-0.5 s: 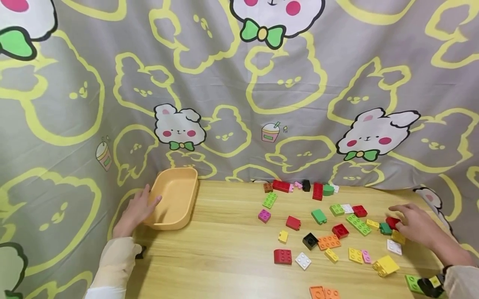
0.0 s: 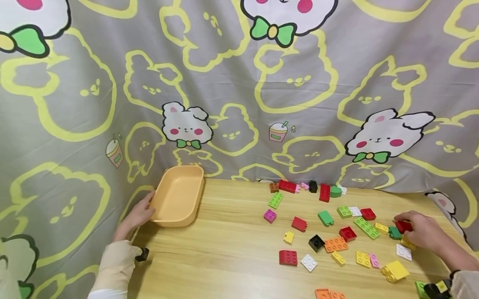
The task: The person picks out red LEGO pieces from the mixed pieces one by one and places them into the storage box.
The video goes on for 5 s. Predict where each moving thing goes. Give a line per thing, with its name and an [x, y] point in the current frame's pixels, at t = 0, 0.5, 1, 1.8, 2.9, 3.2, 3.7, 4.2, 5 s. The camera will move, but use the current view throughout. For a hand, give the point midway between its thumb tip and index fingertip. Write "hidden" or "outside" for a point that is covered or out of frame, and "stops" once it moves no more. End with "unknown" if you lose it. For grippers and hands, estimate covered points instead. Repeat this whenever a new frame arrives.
orange plastic storage box: [178, 196] [183, 197] [200, 199] [226, 201] [239, 202] stops
small square red LEGO brick: [404, 226] [404, 224] [390, 213] [345, 204] [274, 196] [255, 201] [242, 216] [241, 219] [242, 222]
left hand: [152, 200] [157, 200] [174, 201] [202, 201] [215, 200] stops
right hand: [404, 227] [404, 226] [385, 217] [342, 206] [269, 198] [252, 202] [240, 218] [240, 223] [263, 219]

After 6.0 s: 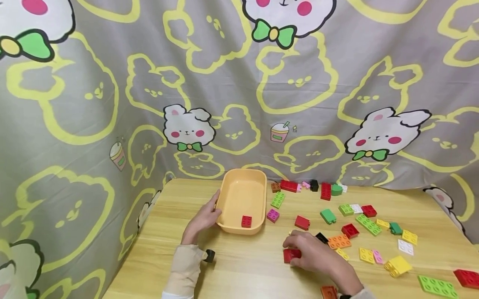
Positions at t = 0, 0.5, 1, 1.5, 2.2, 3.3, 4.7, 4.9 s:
red six-stud LEGO brick: [292, 256] [291, 256] [281, 242] [254, 214] [234, 211] [231, 220] stops
right hand: [287, 259] [288, 261] [277, 245] [251, 217] [231, 216] [231, 214] [278, 213] [285, 212]

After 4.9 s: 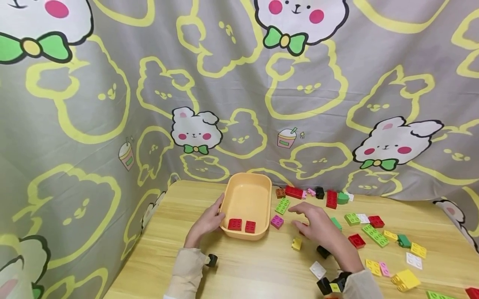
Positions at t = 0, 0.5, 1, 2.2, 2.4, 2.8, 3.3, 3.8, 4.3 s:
narrow red LEGO brick: hidden [308, 227] [306, 229] [308, 226] [308, 225] [309, 226] [303, 220] [284, 210] [262, 205]
right hand: [290, 218] [299, 226] [303, 231] [305, 226] [304, 226] [305, 226] [297, 221] [278, 212] [257, 208]

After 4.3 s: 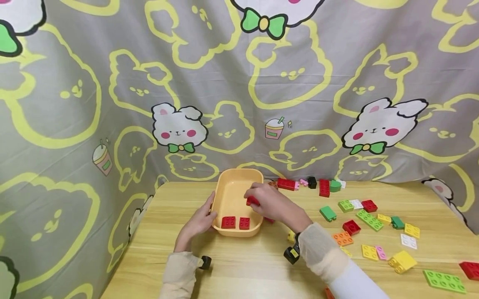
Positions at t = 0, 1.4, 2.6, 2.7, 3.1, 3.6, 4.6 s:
narrow red LEGO brick: [253, 201] [246, 212] [250, 211] stops
right hand: [248, 204] [247, 213] [282, 199] [284, 195] [285, 184] [279, 185] [278, 186]

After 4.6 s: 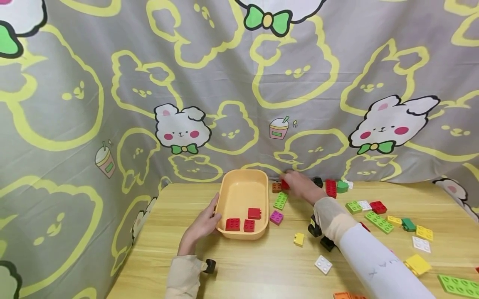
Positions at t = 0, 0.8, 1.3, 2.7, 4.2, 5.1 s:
long red LEGO brick: [287, 184] [268, 178] [250, 190] [233, 211] stops
right hand: [283, 187] [264, 180] [247, 193] [230, 212] [287, 219] [349, 221]

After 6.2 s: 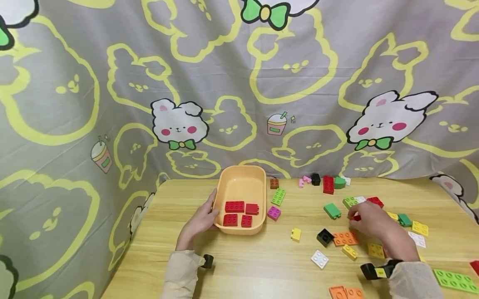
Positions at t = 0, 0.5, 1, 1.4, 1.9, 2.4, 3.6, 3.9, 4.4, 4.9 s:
small square red LEGO brick: [357, 218] [352, 211] [342, 210] [325, 208] [284, 192] [255, 187] [247, 196] stops
right hand: [351, 223] [345, 216] [336, 217] [321, 214] [282, 199] [253, 193] [246, 200] [247, 201] [249, 188] [293, 182]

